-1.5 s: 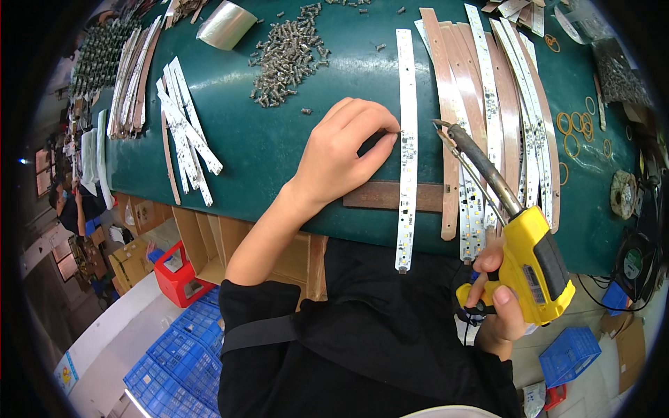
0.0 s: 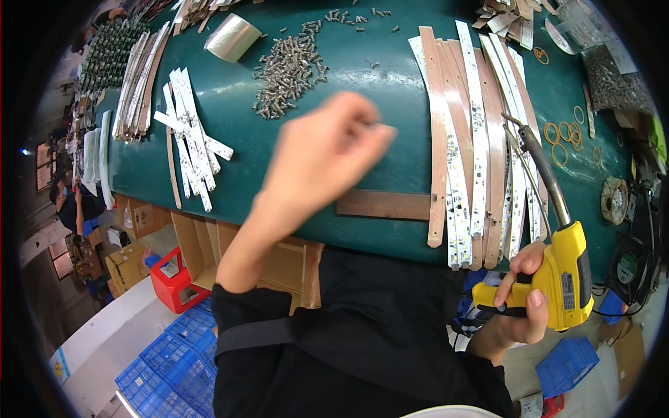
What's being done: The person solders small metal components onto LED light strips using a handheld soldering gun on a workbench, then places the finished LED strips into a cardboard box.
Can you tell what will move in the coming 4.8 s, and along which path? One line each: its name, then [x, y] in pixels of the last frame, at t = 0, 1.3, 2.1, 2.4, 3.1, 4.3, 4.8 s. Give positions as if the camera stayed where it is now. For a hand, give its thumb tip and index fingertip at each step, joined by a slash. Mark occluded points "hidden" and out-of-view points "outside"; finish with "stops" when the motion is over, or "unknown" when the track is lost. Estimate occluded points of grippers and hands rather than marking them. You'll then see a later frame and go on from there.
yellow soldering gun: [561, 266] [542, 266] [499, 252] [494, 251] [489, 246] [522, 254] [536, 257]
white LED strip with brown back: [437, 136] [404, 157] stops
left hand: [376, 129]/[355, 124] [402, 150]/[409, 142] [378, 146]/[381, 137] [380, 147]/[384, 138] [377, 145]/[383, 138] [380, 149]/[379, 143] [400, 180]/[393, 150]
right hand: [537, 293]/[540, 244] [515, 294]/[517, 242] [466, 283]/[494, 208] [463, 280]/[487, 209] [457, 275]/[479, 207] [491, 282]/[495, 230] [507, 284]/[508, 235]

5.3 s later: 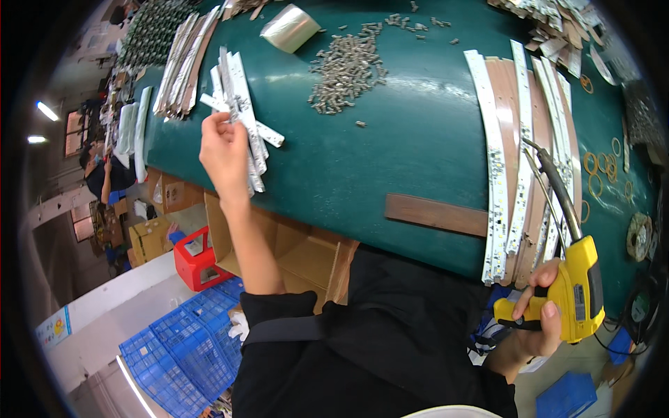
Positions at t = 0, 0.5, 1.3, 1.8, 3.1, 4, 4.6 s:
white LED strip with brown back: [234, 110] [245, 123] stops
white LED strip: [498, 165] [494, 164] [409, 155] [432, 180] stops
white LED strip with brown back: hidden [489, 171] [451, 163] [460, 160] [451, 180] stops
left hand: [241, 122]/[230, 116] [496, 169]/[486, 137] [412, 157]/[409, 141] [467, 170]/[461, 148] [356, 119]/[355, 104] [401, 95]/[398, 87] [376, 87]/[375, 78]
right hand: [551, 305]/[561, 256] [560, 314]/[567, 268] [557, 309]/[563, 268] [554, 312]/[558, 271] [545, 308]/[551, 265] [542, 312]/[553, 264] [539, 314]/[548, 267]

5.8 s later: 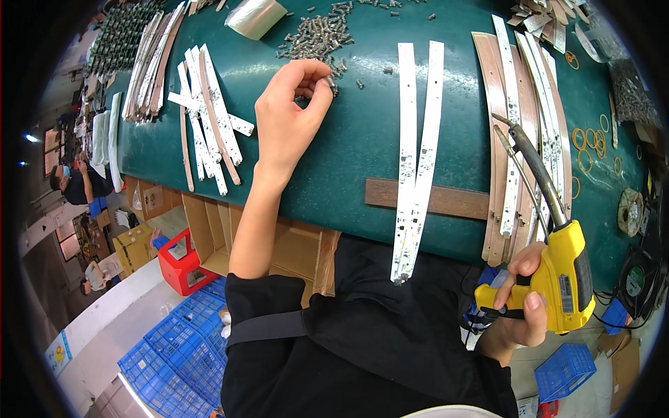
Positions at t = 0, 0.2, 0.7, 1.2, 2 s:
yellow soldering gun: [563, 265] [563, 265] [572, 266] [578, 263] [580, 233]
open cardboard box: [291, 253] [291, 253] [291, 253] [291, 253] [252, 264]
left hand: [323, 82]/[323, 72] [331, 90]/[331, 77] [421, 189]/[430, 152] [232, 222]/[206, 216] [244, 242]/[242, 239]

